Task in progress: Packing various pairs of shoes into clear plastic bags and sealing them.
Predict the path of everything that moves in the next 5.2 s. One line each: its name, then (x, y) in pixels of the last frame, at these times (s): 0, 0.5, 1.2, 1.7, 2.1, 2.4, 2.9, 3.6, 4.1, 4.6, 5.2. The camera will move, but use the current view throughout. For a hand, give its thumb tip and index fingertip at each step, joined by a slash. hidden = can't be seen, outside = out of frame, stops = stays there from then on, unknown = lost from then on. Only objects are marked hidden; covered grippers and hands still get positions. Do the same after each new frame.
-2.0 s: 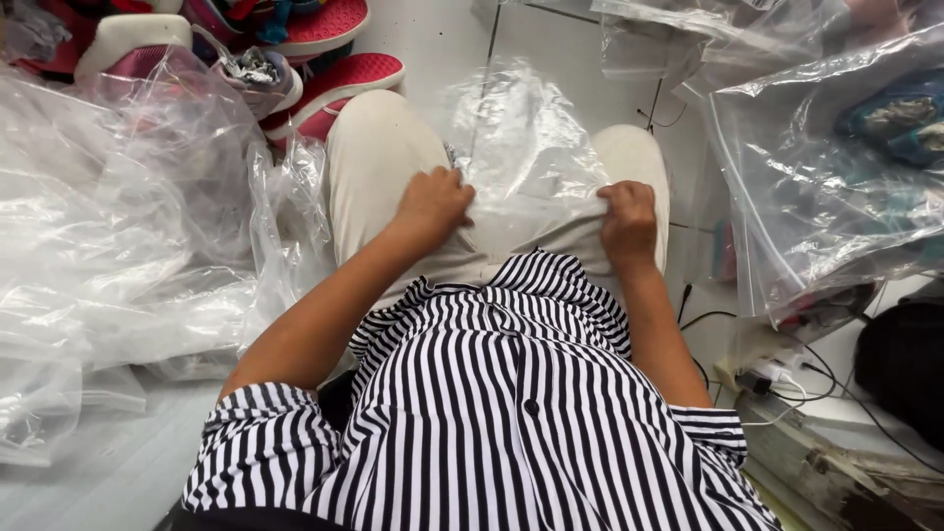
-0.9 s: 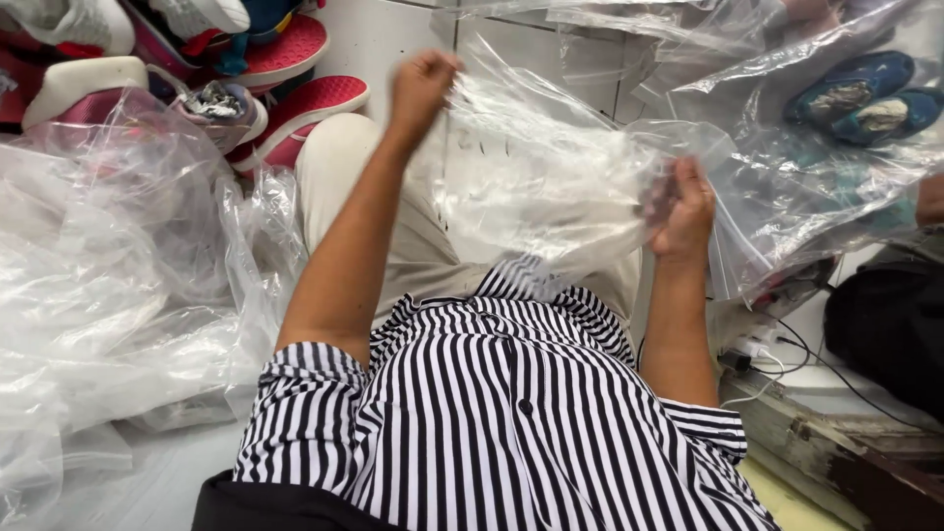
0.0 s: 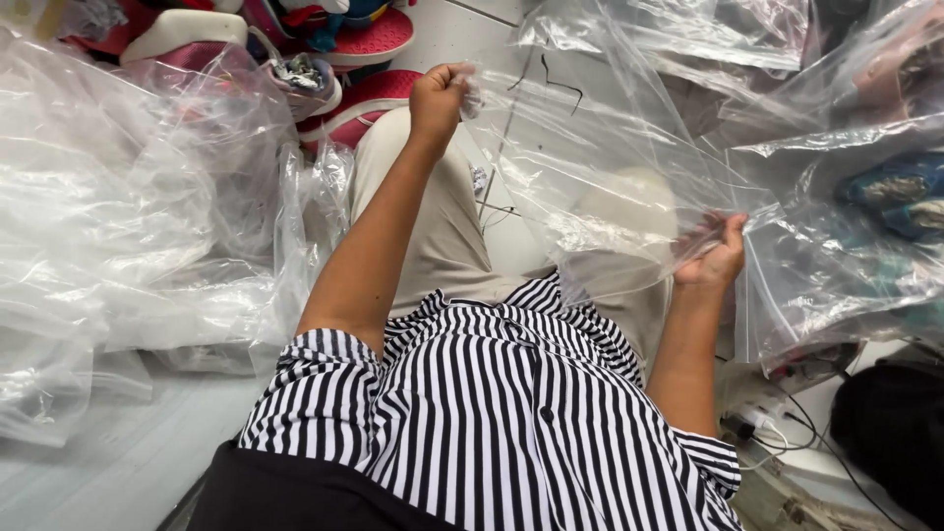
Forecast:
clear plastic zip bag: (597, 170) (711, 91) (524, 139) (533, 134) (503, 128) (496, 146) (513, 116) (515, 160) (509, 133) (525, 149) (525, 149)
left hand: (464, 79)/(475, 71) (420, 82)/(427, 65) (470, 144)/(465, 111) (525, 110)/(497, 75) (508, 176)/(501, 183) (511, 89)/(516, 97) (431, 34)/outside (450, 79)/(458, 49) (435, 95)/(439, 94) unknown
right hand: (747, 212)/(715, 217) (833, 135)/(807, 136) (587, 219)/(589, 198) (612, 184)/(623, 186) (571, 172)/(577, 167) (537, 24)/(536, 19) outside outside (532, 84)/(536, 72) (446, 81)/(436, 56) outside

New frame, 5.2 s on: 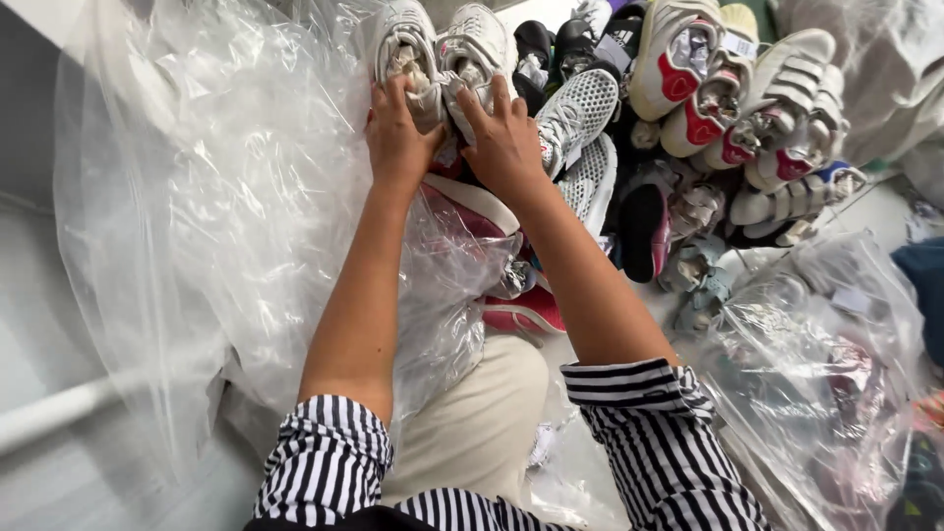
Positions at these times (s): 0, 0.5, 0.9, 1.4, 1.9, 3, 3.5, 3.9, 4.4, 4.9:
clear plastic zip bag: (572, 450) (572, 450) (572, 450) (572, 450) (572, 450) (637, 467) (691, 514) outside (647, 487) (647, 476)
white sneaker with tag: (476, 66) (562, 123) (729, 424) (639, 489) (634, 491) outside outside (615, 472) (635, 453) (645, 440)
white sneaker: (404, 62) (484, 109) (726, 464) (639, 382) (611, 357) (602, 364) stops
left hand: (443, 126)/(411, 90) (527, 171)/(495, 147) (720, 457)/(687, 399) (592, 399)/(595, 385) (555, 369)/(579, 344) (596, 488)/(594, 489) outside outside (549, 500)/(598, 491) (569, 518)/(599, 504)
right hand: (471, 140)/(461, 90) (534, 193)/(564, 173) (716, 481)/(772, 495) outside outside outside outside outside outside outside

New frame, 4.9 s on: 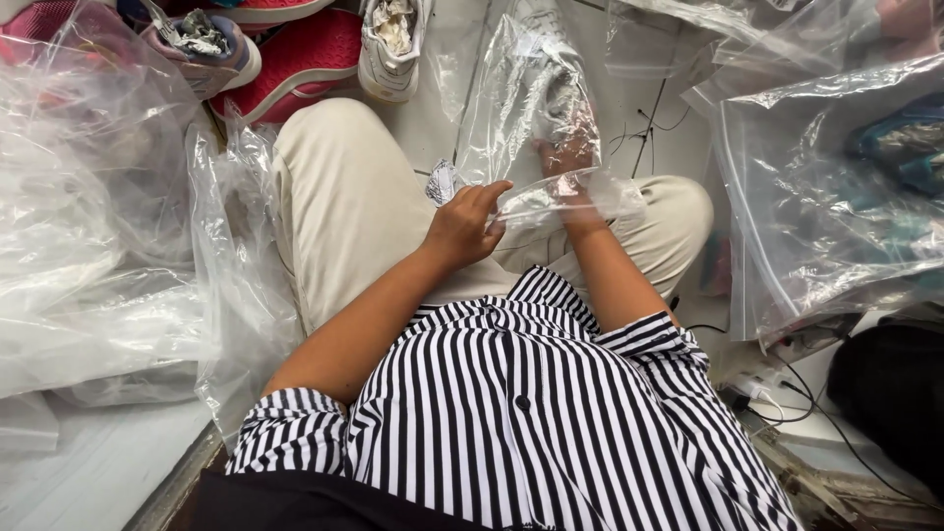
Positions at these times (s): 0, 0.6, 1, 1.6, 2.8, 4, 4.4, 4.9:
clear plastic zip bag: (528, 118) (508, 103) (523, 108) (547, 151) (572, 152) (548, 168) (546, 178) (591, 209)
white sneaker with tag: (549, 81) (545, 90) (545, 90) (545, 90) (545, 90) (545, 90) (545, 90) (545, 105)
white sneaker: (392, 44) (392, 44) (418, 45) (583, 289) (505, 141) (467, 104) (467, 104) (481, 110)
left hand: (500, 216)/(510, 184) (508, 191)/(505, 191) (503, 197)/(499, 200) (497, 168)/(503, 167) (491, 230)/(523, 203) (444, 227)/(448, 180) (441, 239)/(417, 197) (435, 221)/(419, 192)
right hand: (533, 249)/(540, 209) (460, 157)/(472, 141) (430, 98)/(438, 84) (658, 320)/(663, 304) (535, 209)/(550, 195) (584, 245)/(592, 221) (605, 206)/(612, 184) (640, 213)/(636, 186)

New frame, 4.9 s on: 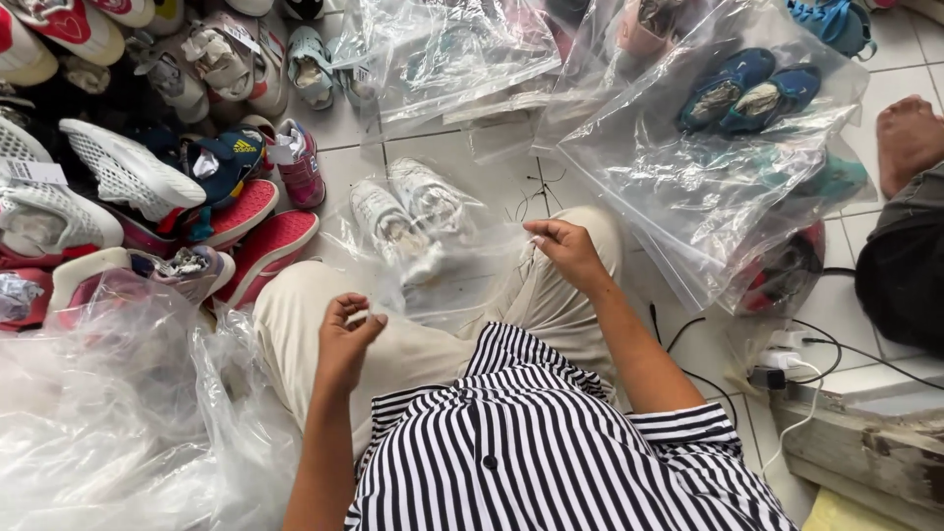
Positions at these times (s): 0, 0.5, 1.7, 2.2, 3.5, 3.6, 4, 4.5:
clear plastic zip bag: (428, 243) (422, 231) (419, 217) (416, 222) (423, 228) stops
left hand: (384, 317)/(365, 301) (358, 302)/(360, 303) (347, 262)/(349, 261) (441, 241)/(438, 228) (503, 237)/(498, 235) stops
right hand: (540, 242)/(524, 224) (529, 224)/(530, 221) (515, 215)/(515, 221) (500, 230)/(498, 226) (515, 225)/(516, 227) stops

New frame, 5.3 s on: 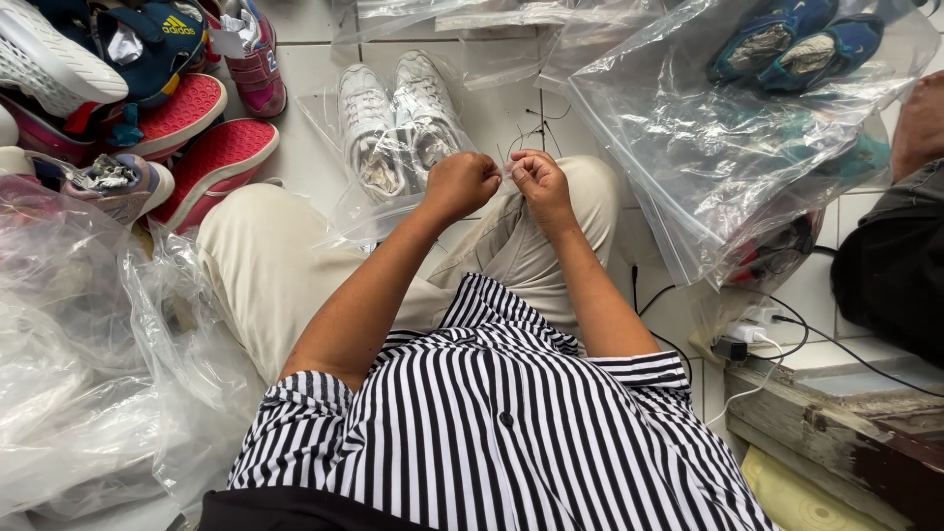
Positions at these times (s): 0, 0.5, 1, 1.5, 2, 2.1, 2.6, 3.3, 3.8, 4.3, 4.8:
left hand: (496, 178)/(493, 178) (497, 180)/(492, 178) (478, 189)/(470, 184) (483, 195)/(475, 189) (482, 196)/(475, 193) (482, 195)/(475, 193) (484, 200)/(479, 195) (477, 208)/(472, 205) (473, 214)/(464, 205) (473, 213)/(466, 210) (472, 214)/(467, 213)
right hand: (511, 166)/(513, 173) (501, 175)/(506, 177) (503, 172)/(509, 171) (496, 187)/(497, 182) (495, 186)/(498, 184) (495, 186)/(498, 184) (495, 196)/(498, 189) (494, 197)/(496, 198) (499, 201)/(502, 202) (488, 207)/(491, 206) (486, 208)/(488, 207)

